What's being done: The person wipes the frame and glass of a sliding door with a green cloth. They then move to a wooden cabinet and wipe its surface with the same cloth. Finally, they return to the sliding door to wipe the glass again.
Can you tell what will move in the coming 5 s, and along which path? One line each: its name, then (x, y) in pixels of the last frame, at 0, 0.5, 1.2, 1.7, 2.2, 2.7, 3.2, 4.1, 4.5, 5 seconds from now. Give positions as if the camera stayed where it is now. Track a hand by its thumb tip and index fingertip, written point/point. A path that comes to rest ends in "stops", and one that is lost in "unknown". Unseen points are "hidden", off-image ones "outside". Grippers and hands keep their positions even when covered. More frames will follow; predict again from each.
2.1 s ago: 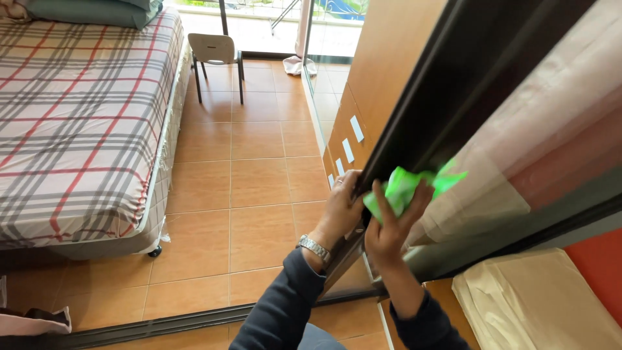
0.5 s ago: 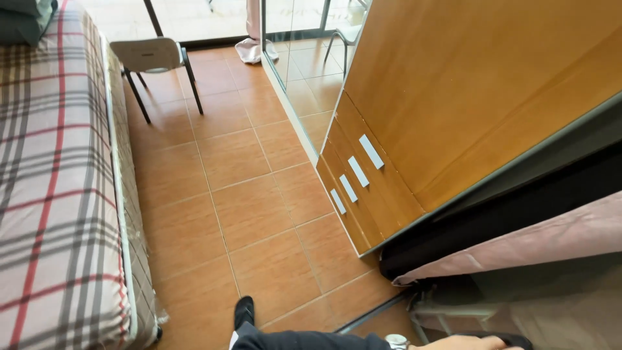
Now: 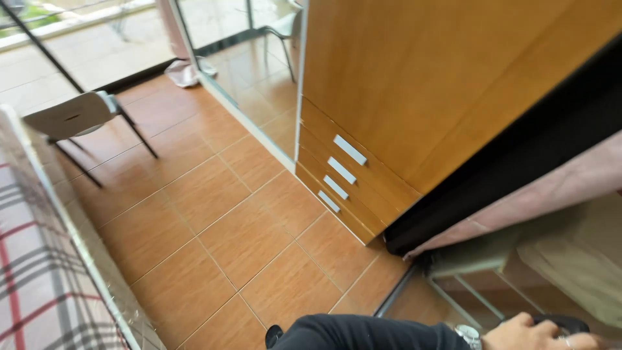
green striped cloth: hidden hidden (402, 68) outside outside outside outside (334, 7) (490, 105) (485, 97)
left hand: outside/(589, 345) (470, 288)/(492, 272) (384, 60)/(385, 20) outside outside outside outside outside outside outside

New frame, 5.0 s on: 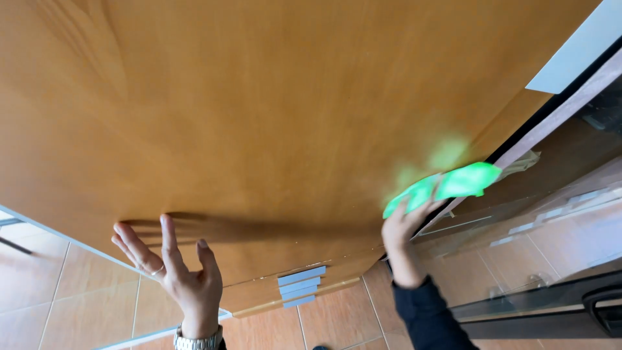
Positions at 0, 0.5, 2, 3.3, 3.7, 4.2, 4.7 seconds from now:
green striped cloth: (443, 188) (322, 223) (232, 241) (342, 191) (406, 186) (452, 132) (426, 194)
left hand: (193, 240)/(167, 217) (208, 260)/(182, 233) (91, 290)/(17, 267) (124, 242)/(87, 213) (167, 248)/(153, 216) (226, 230)/(211, 193) (247, 219)/(218, 192)
right hand: (405, 197)/(435, 183) (311, 244)/(306, 234) (218, 259)/(209, 251) (304, 220)/(323, 207) (367, 200)/(397, 183) (400, 159)/(430, 129) (406, 196)/(434, 182)

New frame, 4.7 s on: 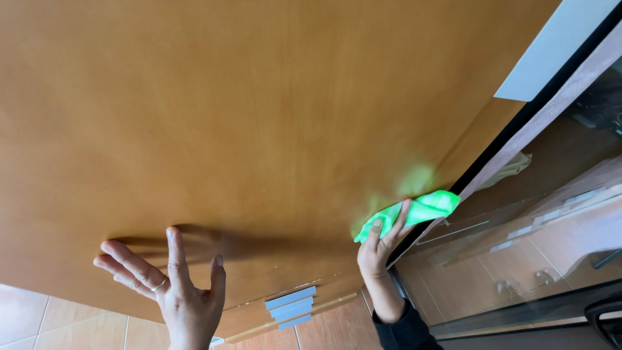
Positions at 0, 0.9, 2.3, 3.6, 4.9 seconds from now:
green striped cloth: (408, 213) (410, 182) (216, 267) (307, 289) (353, 213)
left hand: (213, 254)/(173, 230) (203, 272)/(181, 241) (109, 346)/(51, 312) (141, 337)/(93, 309) outside/(52, 347)
right hand: (387, 216)/(416, 199) (362, 214)/(388, 182) (198, 297)/(192, 286) (325, 281)/(324, 273) (304, 233)/(329, 213)

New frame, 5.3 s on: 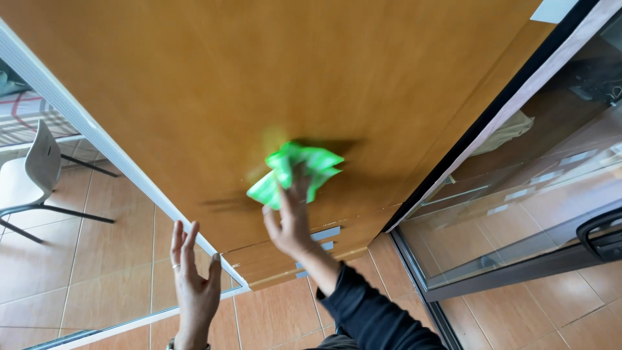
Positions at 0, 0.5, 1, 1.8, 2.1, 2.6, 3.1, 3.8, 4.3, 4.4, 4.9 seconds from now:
green striped cloth: (294, 173) (258, 245) (269, 271) (455, 121) (464, 54) (484, 18) (286, 133) (193, 153) (190, 177) (192, 172) (167, 145)
left hand: (214, 255)/(195, 225) (207, 280)/(210, 246) (257, 267)/(260, 256) (399, 175)/(394, 135) (318, 121)/(300, 95) (322, 124)/(300, 101) (205, 146)/(159, 126) (150, 180)/(120, 151) (145, 191)/(94, 159) (147, 193)/(103, 160) (149, 192)/(105, 161)
right hand: (272, 201)/(280, 176) (306, 220)/(285, 214) (311, 247)/(304, 223) (465, 132)/(452, 109) (444, 82)/(477, 46) (479, 41)/(493, 8) (296, 151)/(277, 139) (209, 171)/(187, 153) (186, 197)/(167, 181) (197, 187)/(177, 171) (183, 167)/(158, 143)

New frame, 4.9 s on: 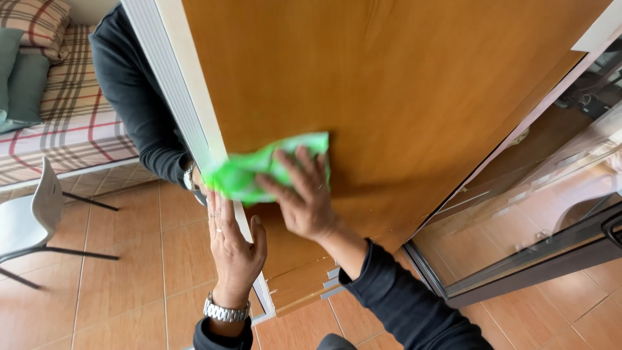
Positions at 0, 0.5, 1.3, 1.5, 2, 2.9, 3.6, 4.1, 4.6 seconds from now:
green striped cloth: (270, 171) (343, 101) (269, 181) (327, 137) (295, 180) (359, 109) (291, 161) (320, 116) (403, 89)
left hand: (249, 218)/(224, 190) (251, 213)/(229, 184) (234, 195)/(236, 167) (246, 186)/(249, 162) (258, 192)/(257, 163) (250, 193)/(269, 166) (255, 197)/(261, 174) (261, 198)/(234, 180) (266, 206)/(236, 187)
right hand: (284, 191)/(264, 170) (338, 145)/(336, 109) (262, 208)/(251, 189) (327, 166)/(324, 141) (292, 200)/(285, 182) (341, 148)/(359, 119) (283, 186)/(291, 162) (308, 159)/(321, 126) (368, 129)/(397, 110)

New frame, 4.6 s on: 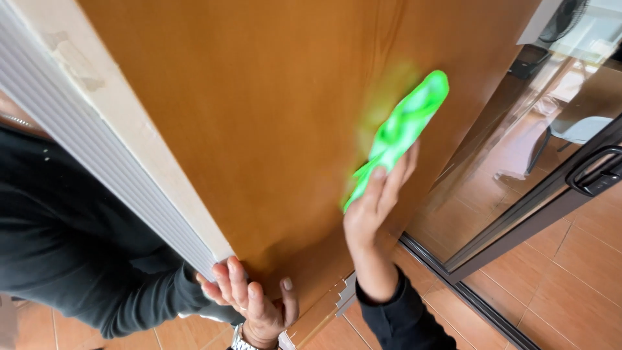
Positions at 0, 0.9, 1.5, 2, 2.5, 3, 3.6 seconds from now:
green striped cloth: (400, 131) (338, 177) (409, 78) (489, 72) (356, 158) (461, 123) (540, 165)
left hand: (283, 283)/(252, 285) (281, 277)/(272, 267) (291, 236)/(309, 199) (288, 215)/(303, 174) (285, 223)/(301, 183) (311, 226)/(304, 201) (535, 168)/(525, 168)
right hand: (373, 178)/(399, 153) (331, 228)/(343, 193) (394, 126)/(425, 92) (462, 96)/(501, 71) (364, 186)/(357, 164) (457, 152)/(472, 120) (566, 153)/(518, 152)

